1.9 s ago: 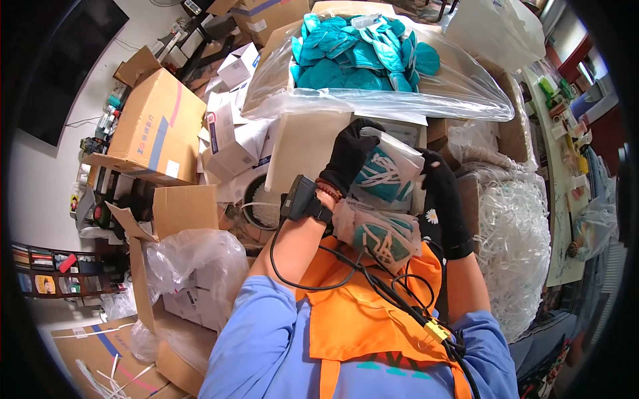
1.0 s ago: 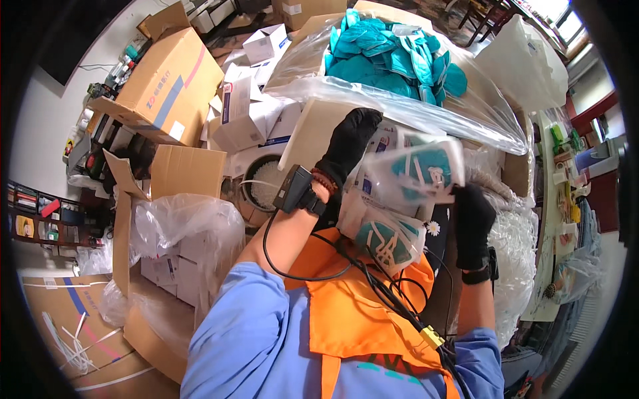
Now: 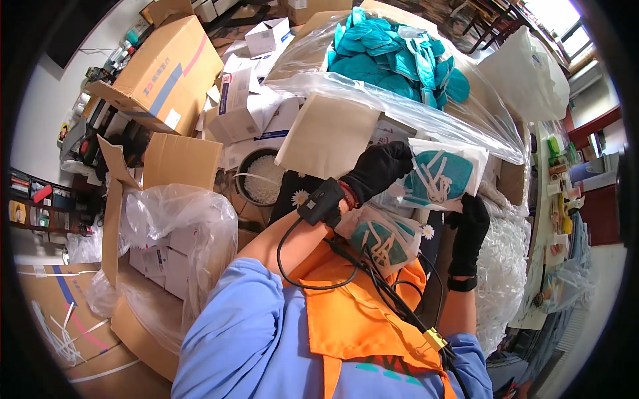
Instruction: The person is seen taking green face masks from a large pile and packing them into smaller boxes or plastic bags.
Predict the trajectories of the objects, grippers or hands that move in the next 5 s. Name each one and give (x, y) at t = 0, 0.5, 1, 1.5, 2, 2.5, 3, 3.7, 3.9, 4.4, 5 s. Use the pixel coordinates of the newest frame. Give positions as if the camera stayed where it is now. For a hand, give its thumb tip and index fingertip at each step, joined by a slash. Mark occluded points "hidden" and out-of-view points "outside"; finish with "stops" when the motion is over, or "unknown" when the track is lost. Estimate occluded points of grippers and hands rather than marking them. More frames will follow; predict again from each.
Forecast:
bunch of clear mask packets: (444, 176) (487, 188) (472, 184) (461, 187) (483, 186) (474, 189) (472, 141) (453, 158) (462, 166) (462, 168) (445, 171)
teal folded face mask: (439, 176) (401, 151) (389, 147) (389, 147) (389, 147) (389, 147) hidden hidden hidden hidden hidden
teal folded face mask: hidden (460, 177) (445, 178) (429, 177) (421, 187) (438, 219) (440, 176) (424, 193) (426, 204) stops
left hand: (410, 165)/(411, 161) (404, 161)/(397, 145) (426, 175)/(422, 174) (432, 182)/(432, 176) (392, 169)/(395, 156) (431, 174)/(439, 160) (432, 147)/(441, 124) (419, 156)/(427, 140) (422, 157)/(429, 131) (441, 163)/(445, 145) (422, 164)/(420, 155)
right hand: (467, 199)/(460, 200) (504, 216)/(496, 215) (491, 206)/(482, 203) (479, 207)/(471, 205) (495, 208)/(489, 204) (484, 203)/(485, 194) (471, 172)/(473, 155) (445, 188)/(445, 180) (445, 194)/(448, 190) (449, 194)/(446, 193) (449, 193)/(448, 187)

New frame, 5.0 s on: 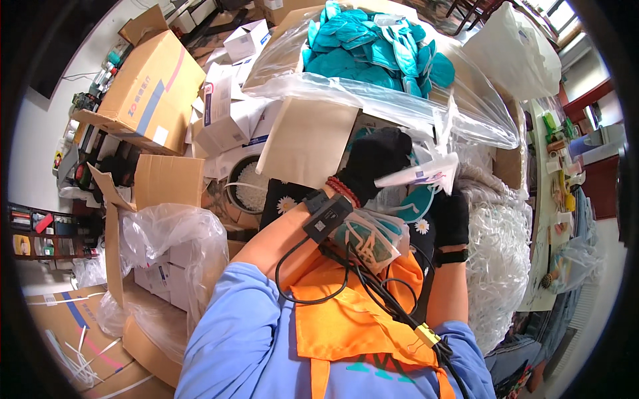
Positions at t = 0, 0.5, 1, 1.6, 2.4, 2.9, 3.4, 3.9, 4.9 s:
bunch of clear mask packets: (434, 163) (456, 163) (434, 148) (544, 159) hidden hidden hidden hidden hidden
bunch of clear mask packets: (371, 239) (371, 239) (371, 239) (371, 234) (394, 162) (390, 163) (386, 175) (397, 174) (426, 171)
teal folded face mask: (415, 202) (424, 196) (422, 174) (388, 189) hidden hidden hidden hidden hidden
left hand: (407, 159)/(404, 150) (367, 144)/(363, 128) (418, 175)/(419, 163) (390, 213)/(401, 182) (376, 137)/(376, 120) (380, 161)/(382, 130) (366, 158)/(369, 125) (359, 155)/(366, 125) (392, 173)/(395, 158)
right hand: (440, 185)/(440, 179) (457, 190)/(457, 188) (457, 187)/(456, 176) (533, 185)/(543, 187) (450, 211)/(452, 185) (409, 172)/(419, 150) (424, 176)/(422, 170) (453, 179)/(453, 179) (464, 186)/(456, 186)

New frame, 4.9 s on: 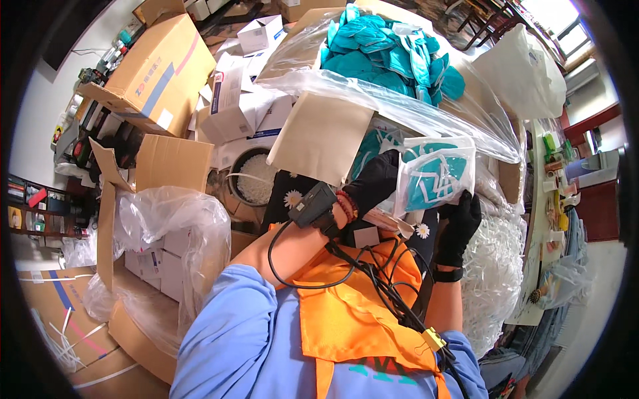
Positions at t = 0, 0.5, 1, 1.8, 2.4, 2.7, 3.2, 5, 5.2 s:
bunch of clear mask packets: (435, 176) (460, 183) (455, 177) (476, 183) (512, 203) (533, 175) hidden hidden hidden
clear mask packet: hidden hidden hidden hidden hidden (392, 199) (387, 190) (427, 175) (419, 182)
teal folded face mask: hidden (469, 183) (459, 178) (417, 158) (407, 170) (414, 141) stops
left hand: (399, 176)/(403, 161) (404, 177)/(398, 175) (419, 175)/(418, 164) (401, 160)/(396, 155) (375, 196)/(380, 190) (376, 198)/(389, 180) (372, 174)/(383, 168) (405, 174)/(407, 167) (410, 178)/(410, 174)
right hand: (468, 193)/(460, 193) (485, 200)/(475, 206) (482, 199)/(472, 202) (495, 210)/(491, 207) (487, 218)/(487, 213) (518, 197)/(522, 199) (469, 191)/(473, 181) (442, 188)/(437, 184) (434, 193)/(429, 190)

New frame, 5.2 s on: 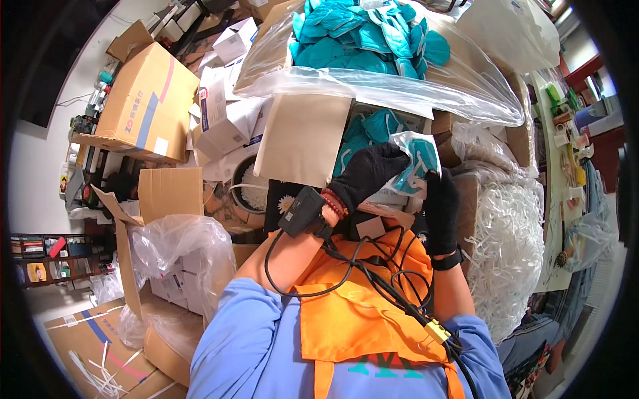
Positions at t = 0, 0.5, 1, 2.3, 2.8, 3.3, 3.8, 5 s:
clear mask packet: (414, 165) (468, 171) (516, 144) hidden hidden hidden hidden hidden
clear mask packet: hidden hidden hidden (386, 160) (379, 181) (382, 189) (390, 200) (395, 209)
teal folded face mask: (415, 166) (412, 150) (390, 134) stops
teal folded face mask: hidden hidden hidden (388, 162) (387, 184) (386, 189) (398, 199) (404, 215)
left hand: (403, 163)/(403, 158) (388, 153)/(382, 154) (366, 189)/(373, 173) (364, 156)/(367, 144) (389, 148)/(383, 142) (377, 139)/(376, 140) (398, 160)/(406, 146) (393, 165)/(400, 161)
right hand: (431, 174)/(426, 172) (471, 199)/(481, 184) (524, 156)/(524, 152) (419, 154)/(418, 146) (389, 159)/(394, 143) (383, 156)/(381, 155) (404, 172)/(406, 172) (400, 177)/(402, 169)

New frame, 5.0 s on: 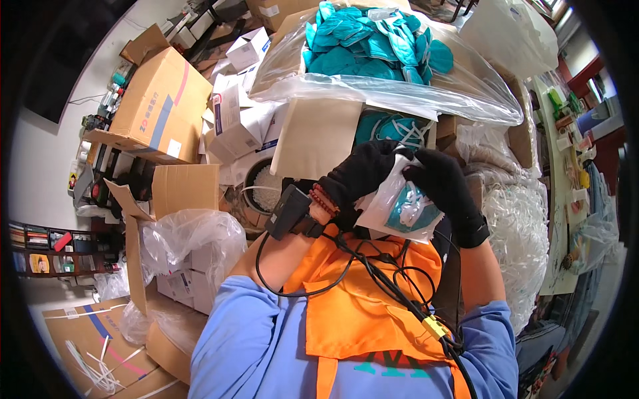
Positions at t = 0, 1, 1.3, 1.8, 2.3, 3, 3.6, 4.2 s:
clear mask packet: (404, 202) (411, 206) (397, 185) (422, 188) (416, 139) (403, 158) (463, 135) (536, 146)
teal folded face mask: (412, 207) (416, 209) (418, 201) (422, 187) (420, 140) (393, 167) (384, 173) (380, 181)
left hand: (402, 161)/(408, 158) (420, 151)/(414, 151) (405, 148)/(395, 152) (396, 133)/(387, 113) (404, 155)/(406, 137) (360, 146)/(359, 106) (394, 149)/(394, 143) (359, 135)/(363, 127)
right hand: (408, 171)/(410, 165) (421, 167)/(422, 165) (409, 198)/(407, 196) (431, 169)/(435, 159) (468, 144)/(492, 115) (453, 167)/(451, 154) (487, 157)/(483, 148) (547, 187)/(544, 177)

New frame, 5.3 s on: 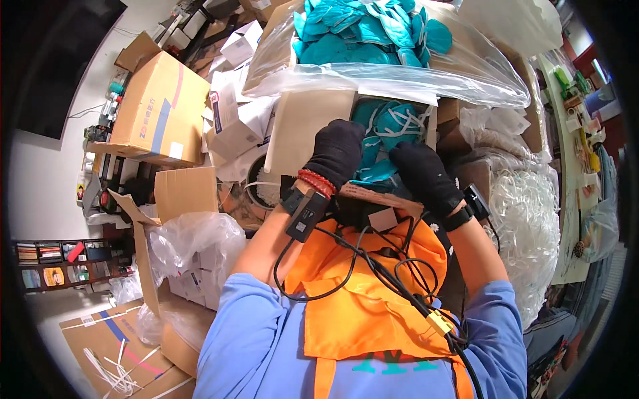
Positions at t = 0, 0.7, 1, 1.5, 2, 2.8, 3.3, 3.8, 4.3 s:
teal folded face mask: (377, 173) (426, 170) (417, 175) (401, 162) (446, 145) (429, 162) (422, 107) (384, 110) (410, 125)
teal folded face mask: (367, 152) (372, 113) (366, 95) (400, 117) (440, 118) (403, 132) (396, 93) (357, 98) (385, 112)
white elastic ear straps: hidden (376, 203) (378, 199) (382, 193) (407, 163) (398, 194) (416, 164) (432, 155) hidden
left hand: (359, 150)/(356, 138) (344, 128)/(346, 119) (364, 152)/(372, 137) (406, 206)/(406, 144) (341, 153)/(339, 148) (401, 165)/(408, 152) (400, 125)/(397, 138) (357, 127)/(357, 126) (390, 150)/(386, 144)
right hand: (401, 167)/(395, 157) (449, 161)/(443, 147) (430, 170)/(428, 153) (432, 158)/(434, 141) (467, 135)/(476, 128) (433, 145)/(445, 136) (417, 158)/(407, 148) (485, 172)/(481, 147) (402, 157)/(401, 127)

